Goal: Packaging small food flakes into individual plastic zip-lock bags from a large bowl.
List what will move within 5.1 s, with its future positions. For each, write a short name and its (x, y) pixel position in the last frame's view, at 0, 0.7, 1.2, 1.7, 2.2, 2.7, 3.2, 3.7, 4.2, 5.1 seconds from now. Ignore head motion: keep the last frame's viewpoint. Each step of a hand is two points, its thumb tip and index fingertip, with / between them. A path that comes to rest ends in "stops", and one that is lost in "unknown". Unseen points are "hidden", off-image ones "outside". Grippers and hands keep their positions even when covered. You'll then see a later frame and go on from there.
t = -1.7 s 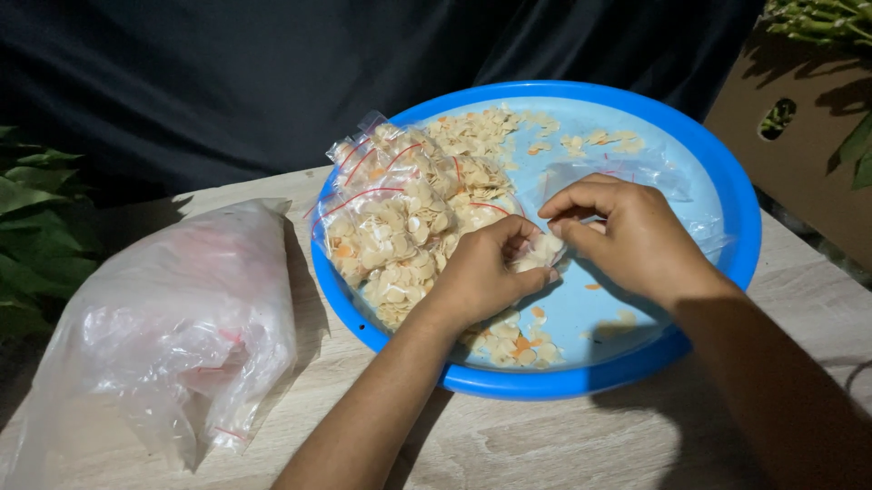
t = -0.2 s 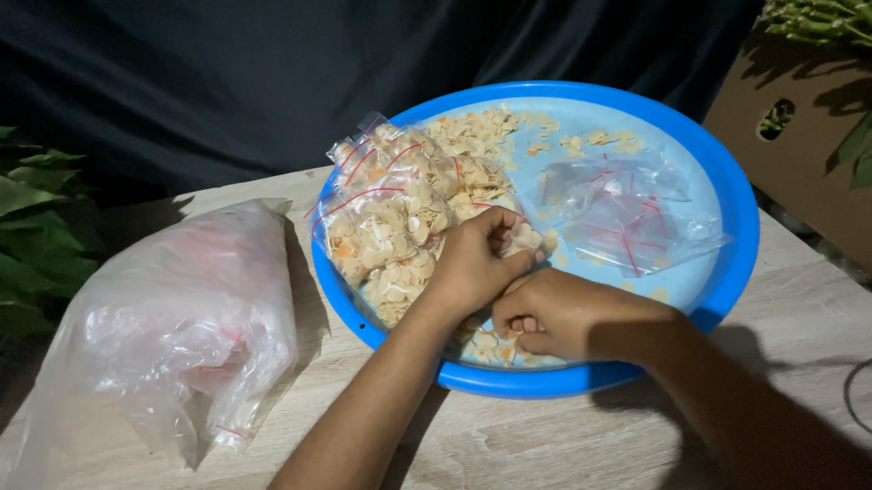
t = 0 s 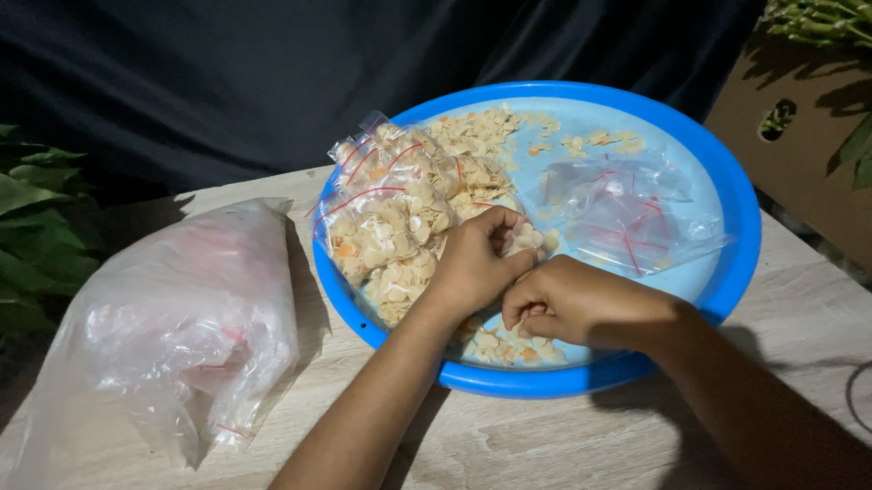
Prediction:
left hand: (537, 255)/(525, 231) (538, 256)/(527, 233) (537, 258)/(528, 233) (537, 257)/(527, 233) (536, 257)/(527, 233) (536, 257)/(526, 234) (536, 258)/(527, 236) (535, 258)/(524, 236) (548, 272)/(537, 241) (551, 268)/(540, 240)
right hand: (524, 335)/(522, 337) (542, 322)/(540, 324) (541, 319)/(540, 323) (543, 301)/(543, 319) (549, 342)/(537, 338) (535, 337)/(529, 337) (564, 346)/(556, 322) (560, 326)/(554, 327) (561, 221)/(543, 213) (560, 237)/(544, 235)

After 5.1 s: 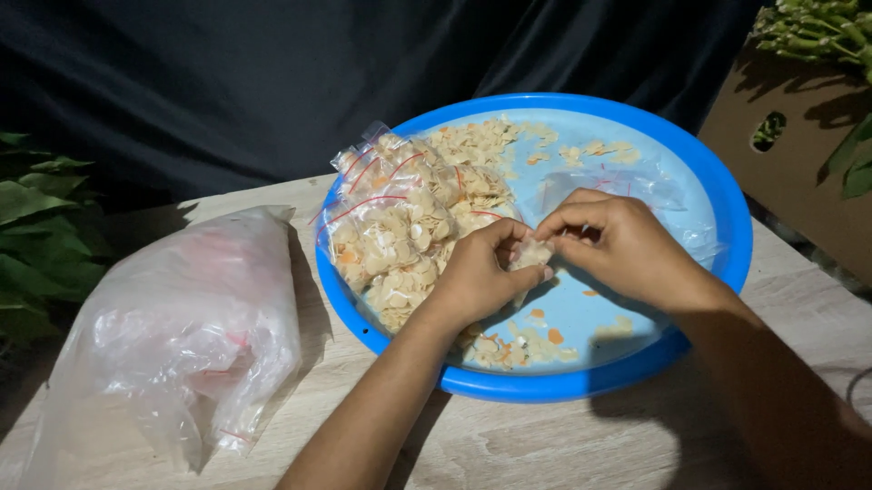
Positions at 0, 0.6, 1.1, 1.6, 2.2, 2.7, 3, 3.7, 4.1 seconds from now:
left hand: (550, 275)/(539, 247) (546, 276)/(537, 249) (544, 272)/(535, 244) (537, 269)/(530, 242) (534, 267)/(528, 239) stops
right hand: (558, 244)/(543, 242) (574, 251)/(536, 260) (574, 243)/(553, 251) (534, 345)/(538, 349) (544, 332)/(540, 337) (529, 338)/(544, 343) (560, 315)/(566, 318) (565, 308)/(574, 311) (565, 302)/(577, 304)

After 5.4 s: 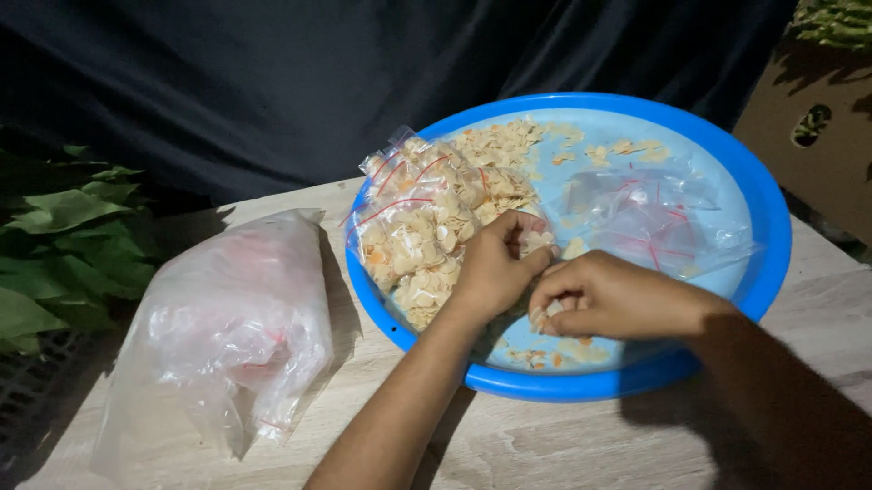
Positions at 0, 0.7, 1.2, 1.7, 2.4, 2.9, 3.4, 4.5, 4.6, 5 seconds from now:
small zip-lock bag of flakes: (535, 244) (560, 262) (559, 262) (558, 267) (560, 266) (559, 265) (558, 260) (553, 253) (555, 254) (557, 263)
left hand: (551, 253)/(543, 232) (576, 282)/(573, 244) (571, 283)/(574, 245) (571, 287)/(573, 250) (571, 288)/(570, 246) (573, 286)/(567, 242) (571, 280)/(568, 233) (562, 253)/(567, 228) (560, 252)/(563, 237) (554, 255)/(556, 244)
right hand: (547, 329)/(537, 328) (578, 246)/(566, 241) (590, 253)/(584, 253) (581, 260)/(573, 258) (608, 247)/(567, 235) (594, 237)/(567, 232) (612, 232)/(588, 252) (577, 245)/(579, 246) (590, 239)/(579, 243) (589, 251)/(575, 250)

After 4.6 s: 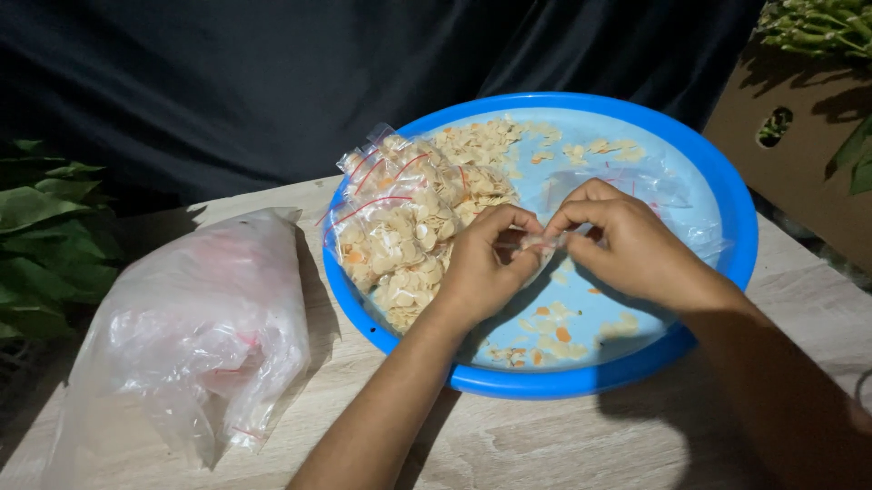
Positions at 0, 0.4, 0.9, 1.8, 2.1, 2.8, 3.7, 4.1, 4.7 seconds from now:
left hand: (539, 250)/(542, 235) (533, 253)/(535, 242) (547, 277)/(538, 255) (547, 268)/(536, 240) (552, 267)/(537, 238) (548, 264)/(532, 240) (547, 258)/(528, 237) (553, 241)/(538, 228) (532, 226)/(533, 221)
right hand: (567, 236)/(557, 241) (566, 248)/(553, 248) (568, 225)/(555, 230) (587, 230)/(548, 223) (585, 229)/(549, 225) (591, 222)/(556, 219) (570, 218)/(553, 211) (562, 226)/(554, 222) (563, 222)/(557, 227)

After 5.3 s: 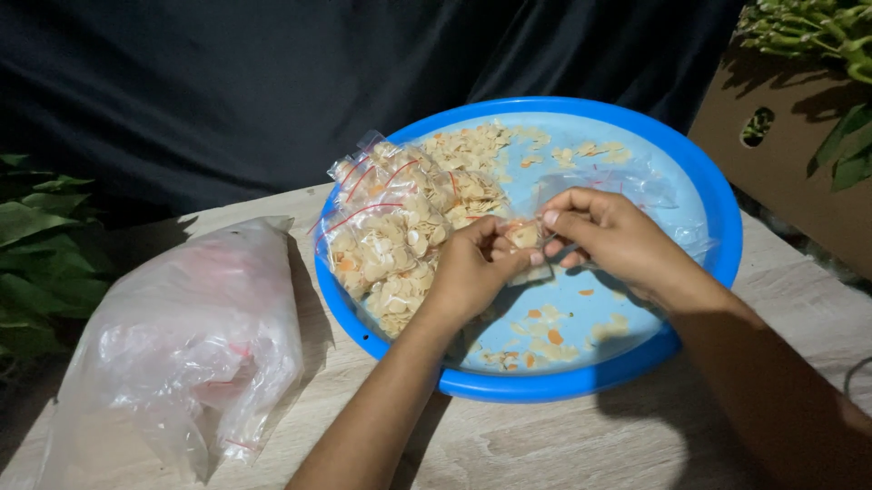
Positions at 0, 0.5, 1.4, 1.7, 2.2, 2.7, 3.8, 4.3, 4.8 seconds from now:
small zip-lock bag of flakes: (526, 249) (525, 239) (447, 183) (401, 163) stops
small zip-lock bag of flakes: (471, 191) (471, 191) (471, 191) (491, 203) (497, 228) (454, 148) (439, 151) stops
small zip-lock bag of flakes: hidden hidden hidden hidden hidden hidden (467, 230) (475, 226) (468, 168)
left hand: (544, 259)/(520, 242) (515, 223)/(502, 211) (443, 183)/(429, 172) (479, 213)/(481, 204) (500, 217)/(495, 213) (430, 114)/(426, 122) (468, 224)/(461, 218) (468, 211)/(458, 210) (444, 139)/(435, 139)
right hand: (549, 220)/(537, 225) (529, 263)/(524, 257) (543, 266)/(546, 284) (547, 272)/(529, 272) (543, 274)/(526, 254) (544, 279)/(525, 262) (542, 276)/(527, 274) (542, 279)/(528, 279) (542, 283)/(530, 284)

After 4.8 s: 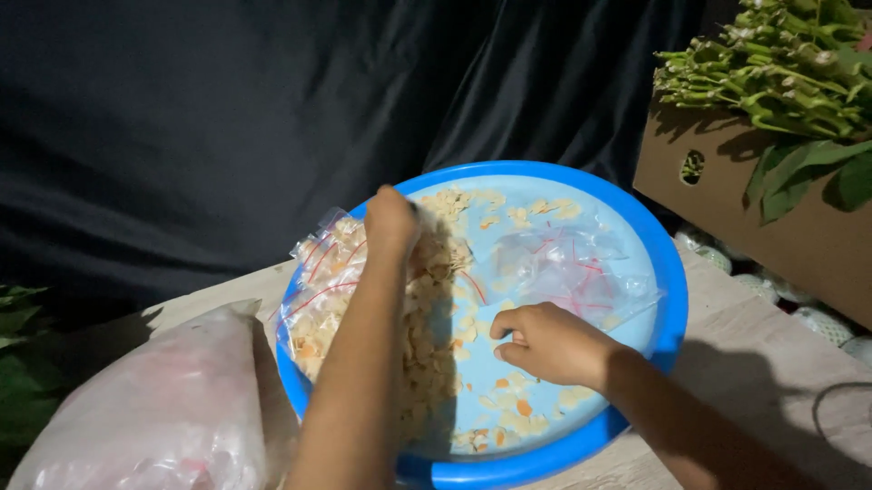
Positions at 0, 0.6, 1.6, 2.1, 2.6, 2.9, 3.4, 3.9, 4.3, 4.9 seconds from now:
small zip-lock bag of flakes: (426, 238) (392, 264) (392, 264) (392, 264) (392, 264) (392, 264) (392, 264) (392, 264) (392, 264) hidden
empty clear zip-lock bag: (465, 297) (467, 298) (481, 329) (472, 346) (478, 342) (500, 319) (484, 342) (488, 324) (446, 309) (409, 296)
left hand: (403, 209)/(395, 209) (468, 281)/(473, 280) (458, 328)/(461, 321) (477, 325)/(462, 333) (469, 328)/(463, 327) (493, 345)/(467, 288) (507, 362)/(480, 283) (507, 342)/(484, 274) (468, 301)/(441, 249) (433, 280)/(414, 245)
right hand: (510, 348)/(499, 348) (512, 339)/(504, 324) (501, 316)/(491, 324) (473, 343)/(471, 317) (494, 329)/(487, 333) (508, 308)/(506, 323) (493, 319)/(496, 341) (507, 301)/(499, 314) (484, 316)/(475, 327) (434, 430)/(417, 448)

